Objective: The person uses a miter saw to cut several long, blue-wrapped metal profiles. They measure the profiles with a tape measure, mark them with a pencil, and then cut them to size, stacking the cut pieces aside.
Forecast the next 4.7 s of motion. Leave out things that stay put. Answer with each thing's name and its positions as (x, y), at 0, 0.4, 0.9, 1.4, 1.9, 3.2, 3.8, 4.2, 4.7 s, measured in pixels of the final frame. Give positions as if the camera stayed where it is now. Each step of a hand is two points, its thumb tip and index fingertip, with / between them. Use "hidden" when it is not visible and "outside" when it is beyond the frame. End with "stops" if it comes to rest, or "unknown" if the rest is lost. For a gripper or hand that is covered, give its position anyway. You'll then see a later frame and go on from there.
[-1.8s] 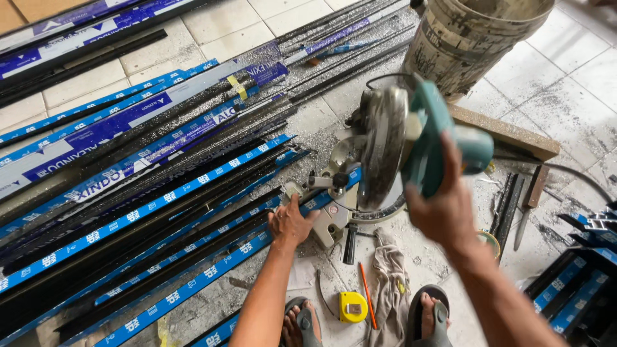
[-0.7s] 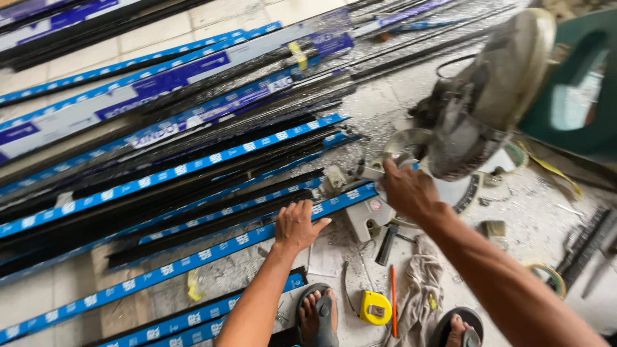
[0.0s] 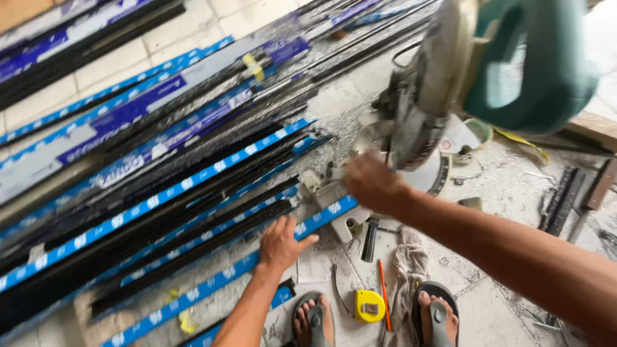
long blue-wrapped black metal profile: (222, 278) (277, 256) (284, 255) (310, 234) (299, 238) (267, 246) stops
yellow tape measure: (369, 306) (369, 306) (369, 306) (369, 306) (369, 306) (363, 301) (349, 306) (249, 300) (281, 283)
orange pencil: (384, 294) (384, 294) (384, 294) (384, 294) (384, 294) (386, 298) (395, 280) (525, 195) (459, 190)
left hand: (318, 240)/(294, 226) (319, 240)/(304, 238) (297, 258)/(290, 238) (242, 282)/(237, 269) (246, 283)/(238, 253) (355, 291)/(347, 279) (375, 287)/(363, 262) (269, 282)/(272, 295) (298, 262)/(278, 252)
right hand: (357, 187)/(354, 185) (353, 233)/(340, 214) (339, 232)/(339, 217) (483, 151)/(459, 131) (390, 194)/(388, 168) (374, 317)/(359, 288) (369, 301)/(369, 281) (523, 174)/(523, 167) (458, 166)/(448, 168)

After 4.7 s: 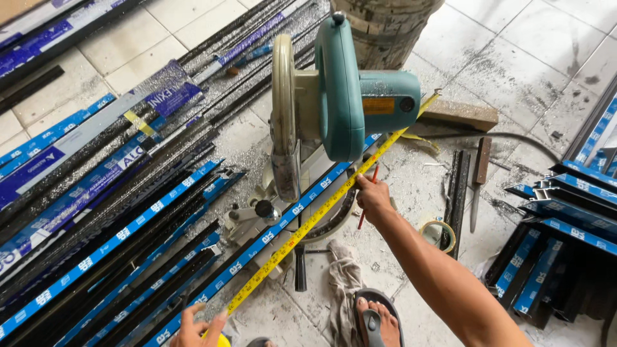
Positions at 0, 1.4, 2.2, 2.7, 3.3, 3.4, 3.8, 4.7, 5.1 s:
yellow tape measure: (218, 340) (209, 338) (209, 336) (210, 337) (209, 338) (210, 338) (210, 338) (251, 344) (305, 321)
orange pencil: (368, 197) (295, 227) (291, 221) (291, 220) (292, 220) (292, 220) (293, 220) (352, 247) (376, 259)
left hand: (228, 314)/(206, 308) (203, 303)/(189, 286) (202, 302)/(189, 287) (203, 302)/(190, 287) (203, 304)/(190, 288) (203, 304)/(190, 288) (203, 304)/(190, 288) (254, 305)/(260, 310) (307, 282)/(304, 300)
right hand: (360, 176)/(353, 179) (266, 240)/(266, 240) (269, 240)/(265, 241) (268, 239)/(265, 240) (267, 240)/(263, 240) (268, 241)/(264, 241) (268, 239)/(264, 240) (318, 240)/(313, 243) (337, 253)/(331, 253)

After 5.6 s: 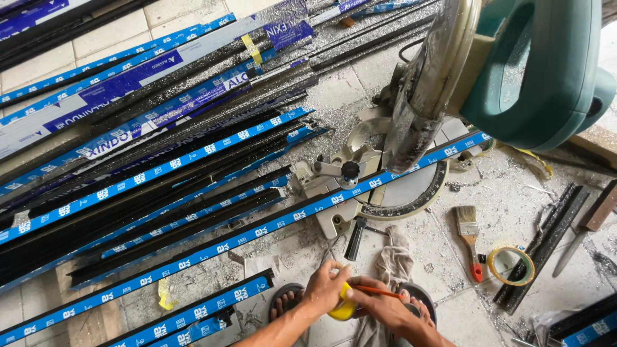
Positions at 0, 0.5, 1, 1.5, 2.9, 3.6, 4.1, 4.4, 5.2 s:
teal and grey miter saw: (458, 82) (458, 82) (458, 82) (458, 82) (428, 129) (426, 131) (429, 132) (453, 97) (462, 72)
long blue-wrapped black metal profile: (246, 237) (247, 233) (236, 229) (241, 221) (192, 234) (195, 232) (199, 234) (221, 225) (224, 221)
orange pencil: (376, 290) (369, 321) (332, 262) stops
left hand: (350, 266)/(346, 273) (274, 234)/(260, 210) (304, 207)/(291, 183) (316, 192)/(302, 176) (323, 184)/(304, 171) (324, 185)/(304, 169) (323, 185)/(306, 168) (324, 185)/(305, 166) (324, 184)/(304, 173)
right hand: (346, 291)/(341, 281) (353, 309)/(351, 281) (366, 318)/(358, 274) (560, 200)/(601, 159) (413, 202)/(465, 156) (408, 201)/(454, 156) (412, 194)/(463, 146) (464, 105)/(526, 12) (345, 180)/(362, 193)

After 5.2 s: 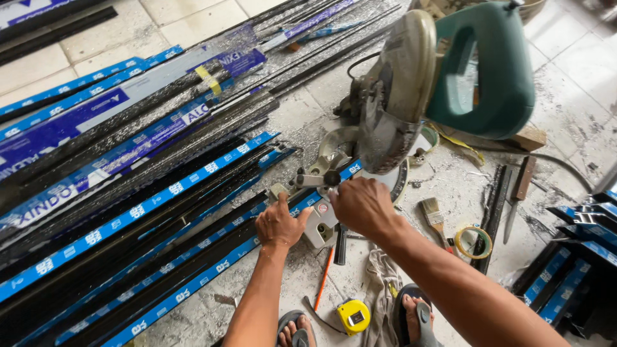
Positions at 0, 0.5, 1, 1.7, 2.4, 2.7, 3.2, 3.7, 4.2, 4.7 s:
teal and grey miter saw: (424, 96) (424, 96) (424, 96) (424, 96) (402, 144) (397, 149) (397, 152) (396, 154) (399, 157) (396, 160)
long blue-wrapped black metal profile: (217, 270) (210, 275) (204, 279) (201, 282) (202, 280) (209, 276) (216, 273) (222, 269) (228, 265) (227, 265)
right hand: (331, 201)/(348, 210) (317, 184)/(337, 176) (323, 189)/(329, 179) (472, 43)/outside (413, 188)/(450, 128) (410, 202)/(446, 152) (412, 208)/(445, 160) (412, 210)/(445, 161) (412, 211)/(443, 164) (401, 216)/(429, 178)

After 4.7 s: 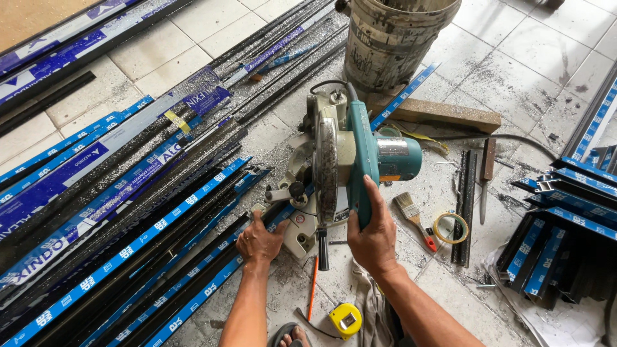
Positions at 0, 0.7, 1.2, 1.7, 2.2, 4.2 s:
teal and grey miter saw: (345, 162) (345, 164) (345, 164) (348, 119) (357, 106) (357, 106)
long blue-wrapped black metal profile: (214, 285) (214, 285) (212, 287) (209, 292) (233, 266) (186, 324)
short blue-wrapped metal profile piece: hidden (400, 100) (400, 100) (400, 100) (356, 143) hidden
left hand: (288, 223)/(261, 218) (288, 223)/(263, 219) (285, 222)/(260, 215) (287, 221)/(255, 209) (280, 224)/(264, 219) (231, 275)/(217, 279)
right hand: (354, 210)/(367, 172) (353, 217)/(365, 185) (351, 220)/(362, 190) (392, 70)/(394, 48) (335, 151)/(350, 154) (517, 216)/(517, 215)

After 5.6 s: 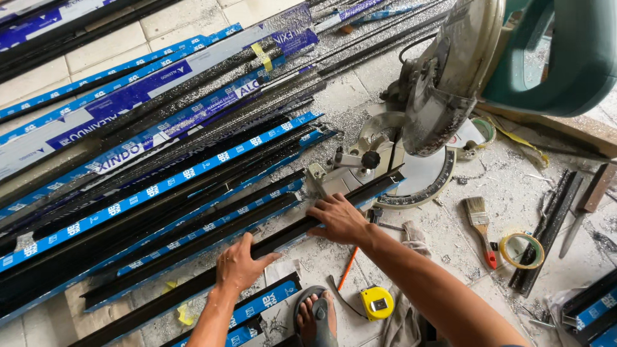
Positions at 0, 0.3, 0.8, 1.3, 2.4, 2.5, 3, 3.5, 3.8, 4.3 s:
long blue-wrapped black metal profile: (236, 265) (240, 259) (247, 255) (259, 241) (276, 226) (275, 224) (268, 229) (268, 230) (269, 229) (263, 233)
left hand: (279, 256)/(253, 248) (271, 254)/(259, 241) (273, 247)/(261, 239) (285, 242)/(267, 232) (337, 201)/(322, 187) (336, 204)/(321, 186) (330, 206)/(320, 186) (327, 206)/(321, 186) (332, 202)/(321, 187) (334, 202)/(320, 187)
right hand: (308, 235)/(306, 215) (304, 236)/(305, 220) (296, 247)/(288, 221) (317, 233)/(297, 210) (339, 207)/(347, 189) (340, 207)/(348, 189) (337, 210)/(345, 189) (356, 192)/(369, 183) (354, 194)/(366, 183) (363, 193)/(379, 174)

